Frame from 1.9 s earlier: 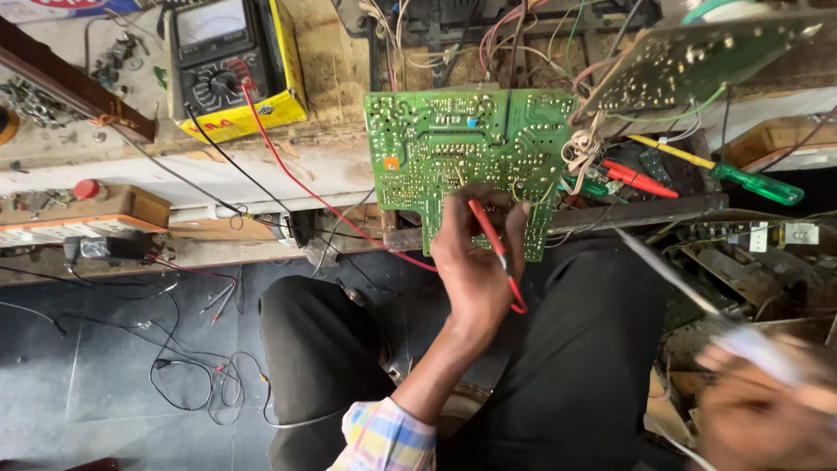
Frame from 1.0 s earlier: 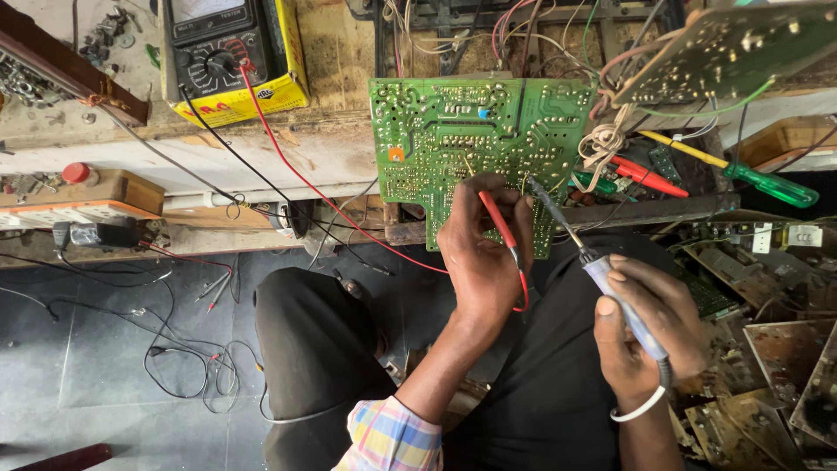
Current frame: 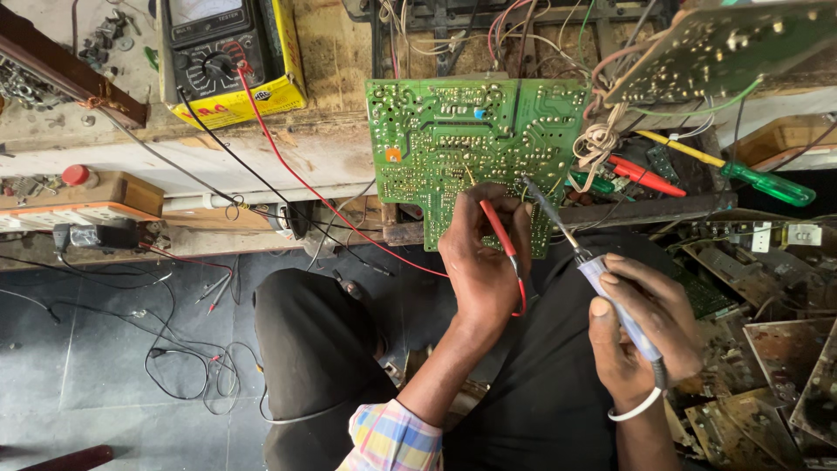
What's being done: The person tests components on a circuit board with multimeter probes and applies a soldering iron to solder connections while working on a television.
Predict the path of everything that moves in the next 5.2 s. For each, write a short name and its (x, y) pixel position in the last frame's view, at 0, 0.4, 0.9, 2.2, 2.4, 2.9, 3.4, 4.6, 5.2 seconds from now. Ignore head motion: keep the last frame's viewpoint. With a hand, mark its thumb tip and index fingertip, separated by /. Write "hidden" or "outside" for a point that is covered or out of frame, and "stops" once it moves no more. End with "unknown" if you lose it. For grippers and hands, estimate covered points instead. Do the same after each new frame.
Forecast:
red multimeter probe: (497, 226) (497, 226) (498, 226) (487, 224) (484, 223) (480, 229) (480, 230) (482, 234) (509, 264)
left hand: (527, 204)/(503, 191) (528, 204)/(504, 191) (529, 204)/(505, 194) (521, 201)/(495, 187) (520, 202)/(494, 187) (519, 208)/(490, 194) (518, 208)/(491, 195) (519, 214)/(491, 198) (543, 239)/(520, 225)

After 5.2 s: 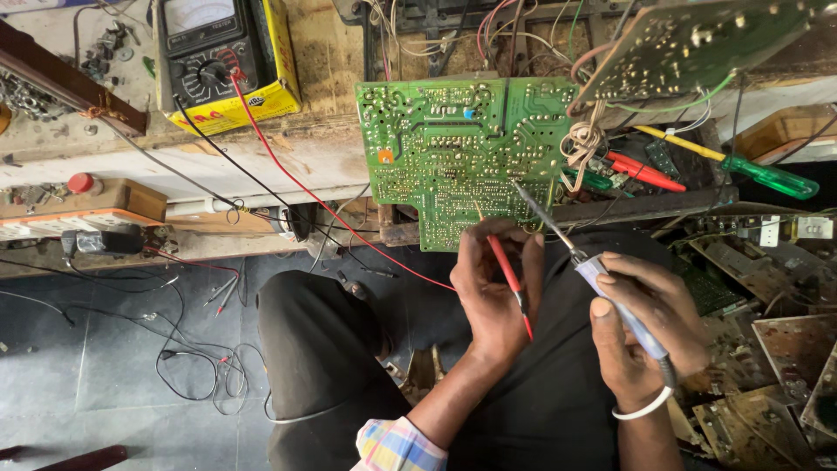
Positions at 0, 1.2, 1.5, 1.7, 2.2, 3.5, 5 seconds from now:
soldering iron with pale blue handle: (592, 272) (593, 271) (596, 272) (593, 270) (594, 274) (590, 267) (788, 170)
red multimeter probe: (504, 263) (470, 331) (474, 336) (473, 332) (473, 334) (473, 332) (460, 333)
left hand: (537, 237)/(513, 224) (499, 316)/(483, 303) (499, 321)/(484, 309) (500, 320)/(485, 307) (499, 320)/(483, 307) (498, 321)/(485, 308) (488, 324)/(473, 309)
right hand: (595, 297)/(606, 274) (595, 295)/(606, 274) (597, 295)/(608, 273) (596, 293)/(607, 275) (597, 297)/(609, 277) (594, 295)/(603, 274) (753, 185)/(767, 160)

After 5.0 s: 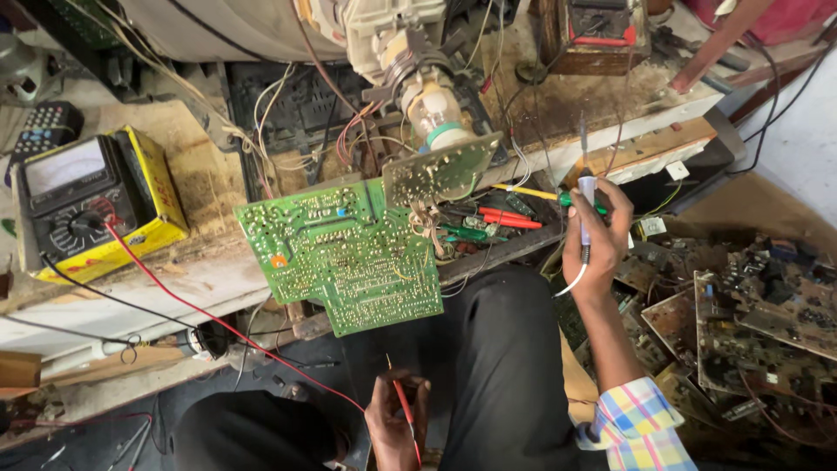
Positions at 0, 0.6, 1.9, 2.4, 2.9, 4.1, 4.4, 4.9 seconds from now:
soldering iron with pale blue handle: (586, 194) (535, 320) (461, 321) (465, 319) (469, 315) (494, 291) stops
right hand: (571, 208)/(570, 190) (542, 331)/(554, 309) (469, 332)/(474, 320) (474, 328)/(481, 316) (476, 326)/(489, 311) (511, 301)/(514, 293) stops

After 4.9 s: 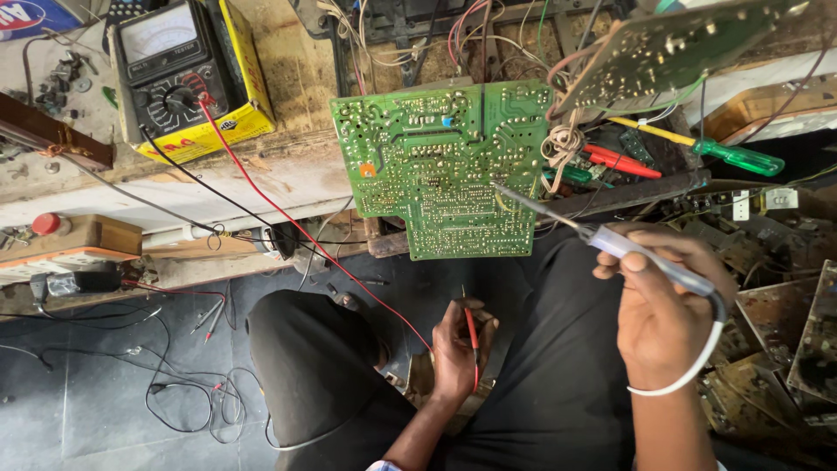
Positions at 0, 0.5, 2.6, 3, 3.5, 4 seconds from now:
soldering iron with pale blue handle: (609, 242) (615, 246) outside hidden hidden hidden
red multimeter probe: (471, 327) (471, 327) hidden outside (387, 349) (73, 433)
left hand: (494, 321)/(483, 306) (494, 321)/(482, 306) (599, 449)/(634, 438) outside/(627, 455) (400, 334)/(409, 313) (51, 461)/(80, 396)
right hand: (632, 259)/(637, 249) (635, 263)/(644, 255) outside (822, 143)/(818, 128) (554, 304)/(546, 298) (389, 388)/(384, 383)

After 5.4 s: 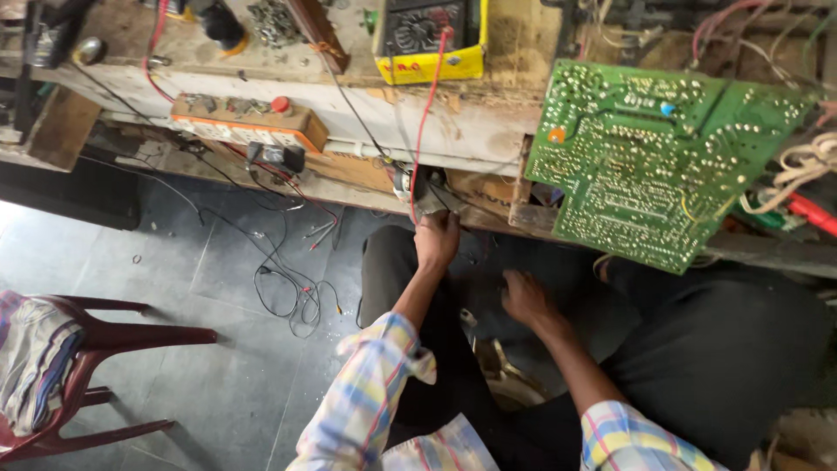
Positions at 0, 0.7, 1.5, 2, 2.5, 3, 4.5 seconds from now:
red multimeter probe: (432, 225) (460, 306) (453, 301) (350, 291) (341, 283) (384, 292) (540, 317)
grey-white multimeter probe with black lead: hidden (485, 328) (472, 323) (575, 331) (728, 345) (836, 399) (760, 299)
left hand: (456, 210)/(452, 214) (441, 277)/(461, 295) (437, 267)/(461, 276) (336, 257)/(358, 268) (335, 242)/(359, 249) (401, 259)/(415, 269) (556, 323)/(567, 288)
right hand: (497, 286)/(499, 267) (540, 333)/(545, 296) (476, 342)/(467, 307) (567, 324)/(573, 323) (815, 365)/(790, 349) outside (731, 273)/(756, 255)

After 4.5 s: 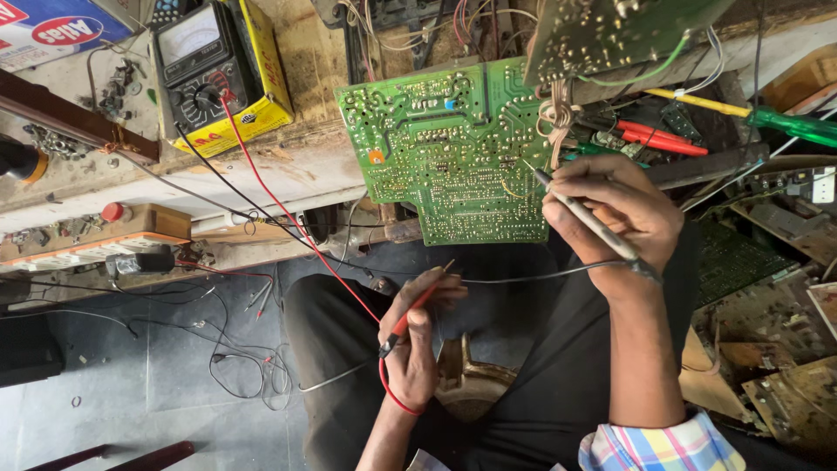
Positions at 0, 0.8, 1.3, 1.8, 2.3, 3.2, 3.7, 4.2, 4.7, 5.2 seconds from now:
red multimeter probe: (413, 309) (405, 277) (408, 274) (422, 283) (464, 246) (472, 241) (471, 242) (473, 243) (474, 243) (467, 246)
grey-white multimeter probe with black lead: (587, 217) (584, 218) (579, 218) (593, 215) (601, 230) (594, 222) (591, 218) (589, 214) (596, 213) (597, 217)
left hand: (418, 313)/(438, 269) (412, 279)/(414, 235) (416, 274)/(418, 232) (438, 268)/(436, 230) (485, 233)/(482, 199) (497, 224)/(494, 194) (494, 227)/(491, 197) (496, 225)/(494, 199) (500, 225)/(496, 196) (493, 229)/(489, 199)
right hand: (546, 207)/(557, 184) (536, 197)/(540, 183) (531, 193)/(538, 177) (541, 185)/(545, 175) (544, 210)/(544, 207) (544, 199)/(545, 176) (540, 193)/(543, 173) (541, 194)/(542, 167) (546, 193)/(547, 176) (546, 194)/(546, 174)

